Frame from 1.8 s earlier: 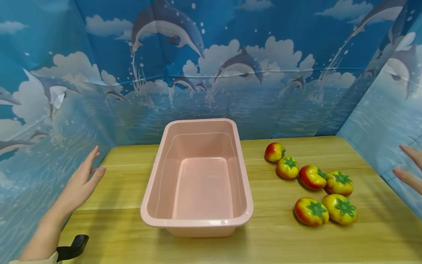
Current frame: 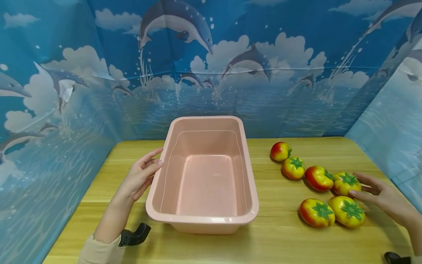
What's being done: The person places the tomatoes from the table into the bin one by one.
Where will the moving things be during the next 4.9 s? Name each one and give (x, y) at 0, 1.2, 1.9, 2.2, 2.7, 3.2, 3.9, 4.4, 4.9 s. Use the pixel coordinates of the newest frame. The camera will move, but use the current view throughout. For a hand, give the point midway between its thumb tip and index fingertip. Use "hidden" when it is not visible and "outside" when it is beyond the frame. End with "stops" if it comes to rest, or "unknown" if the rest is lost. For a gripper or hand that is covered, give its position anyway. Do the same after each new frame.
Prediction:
yellow-red tomato: (345, 184) (344, 158) (288, 128) (263, 123) (234, 128) (187, 181) stops
right hand: (358, 181) (358, 153) (302, 122) (276, 118) (248, 123) (253, 124) (314, 131) (350, 155) (357, 191)

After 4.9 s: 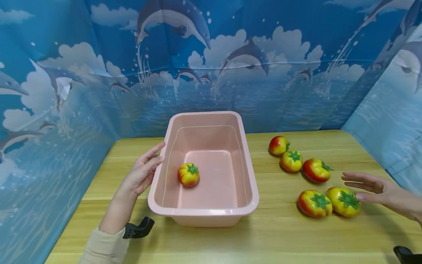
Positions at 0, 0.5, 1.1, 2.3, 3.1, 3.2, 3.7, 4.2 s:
yellow-red tomato: (343, 202) (343, 202) (347, 196) (293, 136) (243, 122) (239, 121) (236, 121) (205, 152)
right hand: (354, 182) (351, 194) (353, 186) (303, 129) (252, 116) (249, 115) (245, 115) (258, 122)

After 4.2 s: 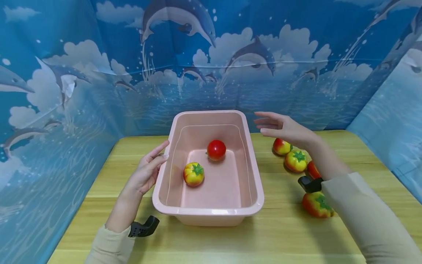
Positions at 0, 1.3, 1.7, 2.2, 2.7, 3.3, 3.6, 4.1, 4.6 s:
yellow-red tomato: (317, 205) (317, 205) (317, 205) (318, 203) (315, 197) (308, 177) (303, 165) (294, 145) (276, 134)
right hand: (264, 122) (333, 182) (328, 195) (324, 197) (319, 191) (315, 172) (309, 159) (301, 139) (282, 128)

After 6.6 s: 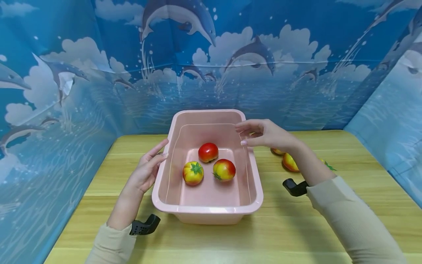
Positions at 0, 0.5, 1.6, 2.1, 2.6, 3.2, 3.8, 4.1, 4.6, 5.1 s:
yellow-red tomato: (319, 172) (319, 172) (319, 172) (319, 172) (319, 172) (320, 173) (323, 171) (323, 168) (319, 157) (306, 143)
right hand: (246, 135) (284, 132) (341, 160) (340, 167) (335, 170) (329, 169) (331, 166) (331, 162) (326, 151) (313, 136)

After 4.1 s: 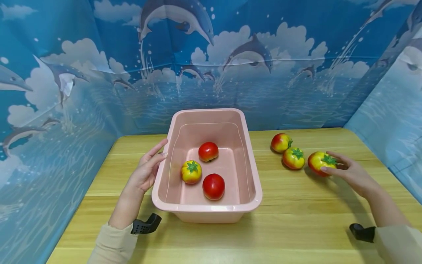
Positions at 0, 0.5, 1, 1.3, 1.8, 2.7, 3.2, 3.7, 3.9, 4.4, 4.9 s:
yellow-red tomato: (322, 164) (317, 153) (304, 138) (290, 130) (267, 119) (241, 118) (233, 119) (219, 164) stops
right hand: (330, 159) (325, 148) (312, 133) (299, 125) (275, 115) (248, 112) (242, 113) (247, 115) (255, 118) (287, 127) (303, 140)

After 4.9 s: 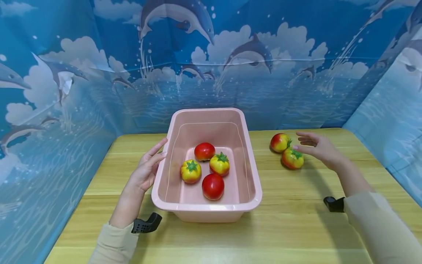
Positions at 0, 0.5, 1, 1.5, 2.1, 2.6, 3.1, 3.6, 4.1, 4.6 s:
yellow-red tomato: (293, 158) (293, 158) (293, 158) (293, 159) (297, 159) (300, 151) (288, 137) (261, 125) (238, 120) (233, 119)
left hand: (173, 146) (173, 146) (173, 146) (173, 146) (177, 142) (179, 137) stops
right hand: (303, 140) (306, 149) (303, 154) (302, 154) (307, 156) (311, 148) (300, 134) (272, 121) (249, 116) (244, 115)

